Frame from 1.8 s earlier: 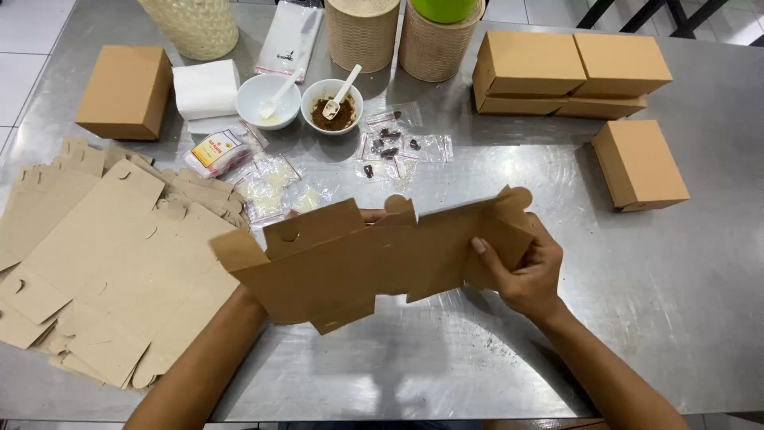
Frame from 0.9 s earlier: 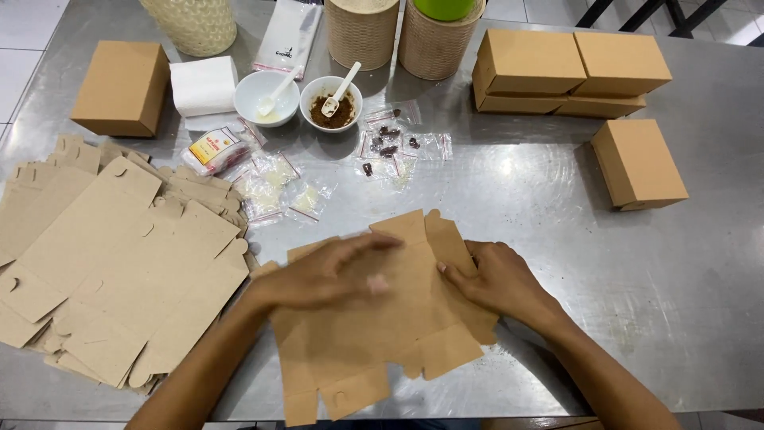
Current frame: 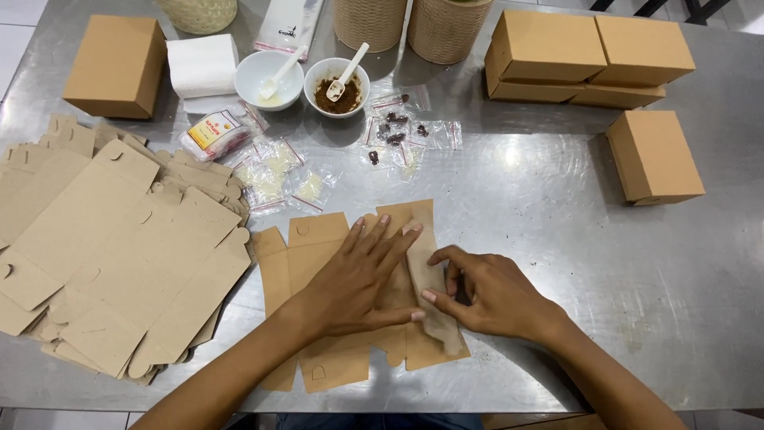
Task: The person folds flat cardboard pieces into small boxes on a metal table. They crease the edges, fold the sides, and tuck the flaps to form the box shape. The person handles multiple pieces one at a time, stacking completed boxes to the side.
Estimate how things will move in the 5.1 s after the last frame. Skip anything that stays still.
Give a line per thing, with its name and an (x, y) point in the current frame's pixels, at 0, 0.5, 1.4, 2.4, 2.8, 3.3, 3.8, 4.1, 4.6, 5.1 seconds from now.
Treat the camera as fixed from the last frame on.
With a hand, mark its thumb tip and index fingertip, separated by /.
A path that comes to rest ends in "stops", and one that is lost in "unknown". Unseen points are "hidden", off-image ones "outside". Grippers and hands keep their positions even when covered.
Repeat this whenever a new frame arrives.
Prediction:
right hand: (433, 297)/(431, 266) (442, 287)/(432, 246) (423, 268)/(438, 200) (429, 233)/(436, 199) (423, 257)/(437, 195) (423, 293)/(436, 197) (428, 333)/(429, 206) (429, 334)/(429, 206) (420, 302)/(434, 202) (421, 257)/(439, 190)

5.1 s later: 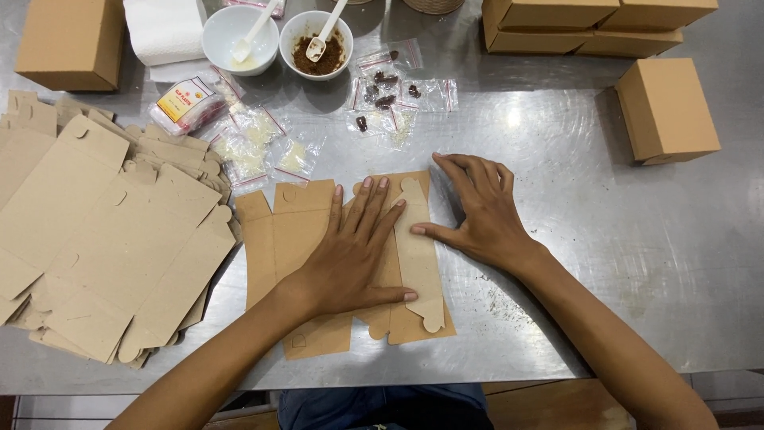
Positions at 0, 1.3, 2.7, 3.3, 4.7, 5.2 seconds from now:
right hand: (415, 228)/(432, 156) (427, 256)/(439, 157) (428, 298)/(432, 169) (431, 258)/(449, 160) (429, 209)/(449, 150) (431, 233)/(441, 155)

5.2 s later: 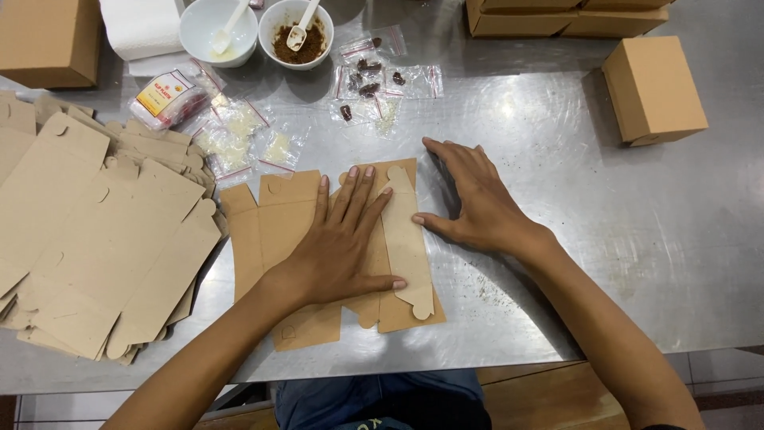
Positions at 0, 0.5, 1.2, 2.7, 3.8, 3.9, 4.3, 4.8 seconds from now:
left hand: (407, 286)/(388, 193) (406, 283)/(389, 193) (406, 284)/(389, 194) (408, 291)/(380, 188) (407, 289)/(382, 188) (407, 290)/(381, 188) (414, 286)/(406, 187) (409, 276)/(405, 185)
right hand: (418, 221)/(426, 141) (421, 253)/(420, 157) (423, 300)/(415, 172) (415, 205)/(431, 139) (424, 290)/(423, 172) (423, 291)/(423, 170) (396, 268)/(424, 163) (452, 235)/(455, 138)

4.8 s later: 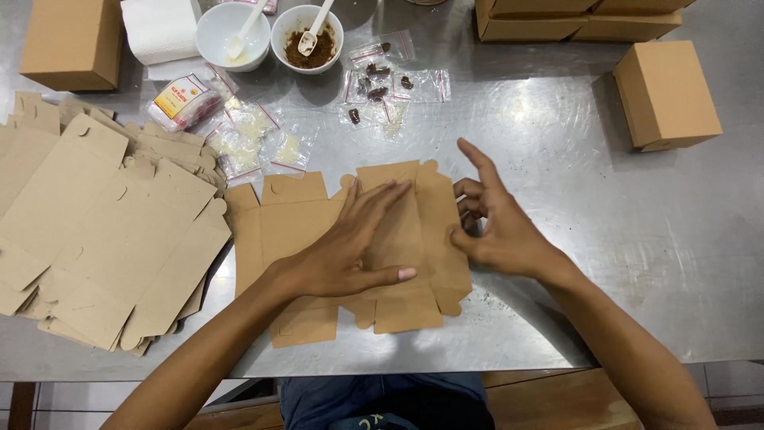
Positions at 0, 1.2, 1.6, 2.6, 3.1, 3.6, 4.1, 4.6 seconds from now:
flat die-cut cardboard box blank: (349, 253) (354, 179) (329, 230) (325, 232) (313, 239) stops
left hand: (413, 277)/(411, 188) (279, 204)/(265, 148) (353, 231)/(351, 183) (410, 288)/(413, 236) (406, 278)/(412, 246) (413, 286)/(416, 259) stops
right hand: (457, 238)/(462, 142) (508, 194)/(484, 196) (451, 250)/(437, 264) (441, 214)/(433, 176) (442, 250)/(426, 243) (442, 242)/(445, 234) (419, 228)/(453, 226) (425, 232)/(452, 231)

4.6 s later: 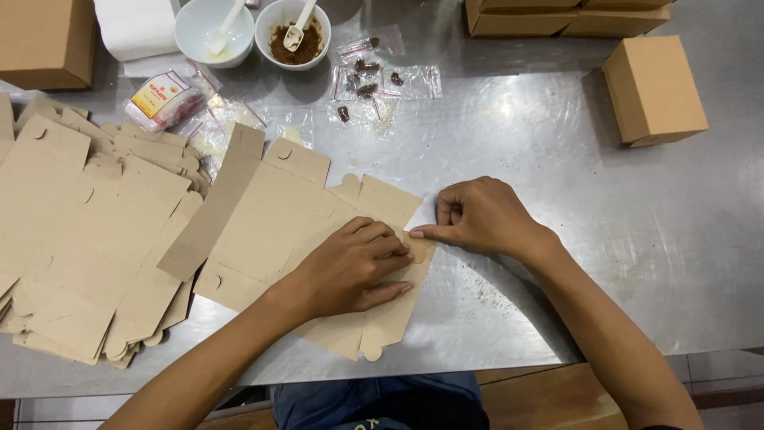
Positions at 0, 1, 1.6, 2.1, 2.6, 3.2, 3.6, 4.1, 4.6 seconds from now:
right hand: (419, 234)/(446, 231) (433, 238)/(448, 230) (411, 231)/(445, 229) (434, 240)/(447, 231) (432, 239)/(445, 229) (406, 229)/(445, 227) (425, 241)/(447, 230) (439, 240)/(443, 232) (420, 237)/(445, 232)

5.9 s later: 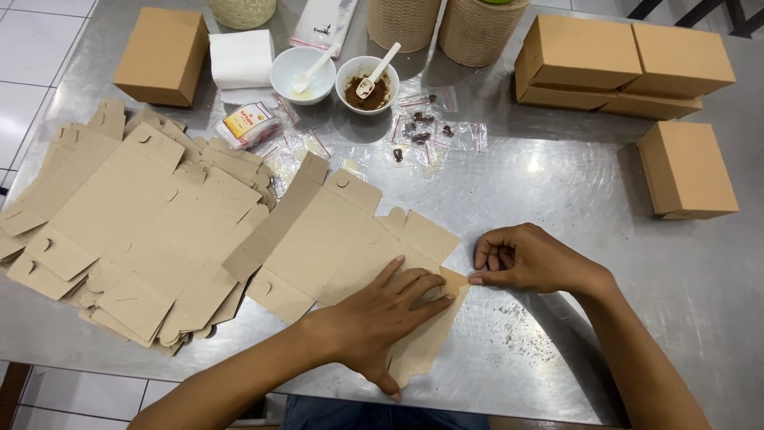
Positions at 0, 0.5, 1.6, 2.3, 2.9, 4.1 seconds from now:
flat die-cut cardboard box blank: (355, 270) (353, 272) (337, 254) (337, 250) stops
left hand: (394, 405)/(450, 299) (415, 385)/(446, 305) (439, 279)/(434, 222) (434, 256)/(427, 207) stops
right hand: (471, 285)/(481, 278) (469, 285)/(480, 278) (447, 266)/(435, 232) (434, 277)/(421, 226) (434, 269)/(429, 213) (441, 277)/(425, 215)

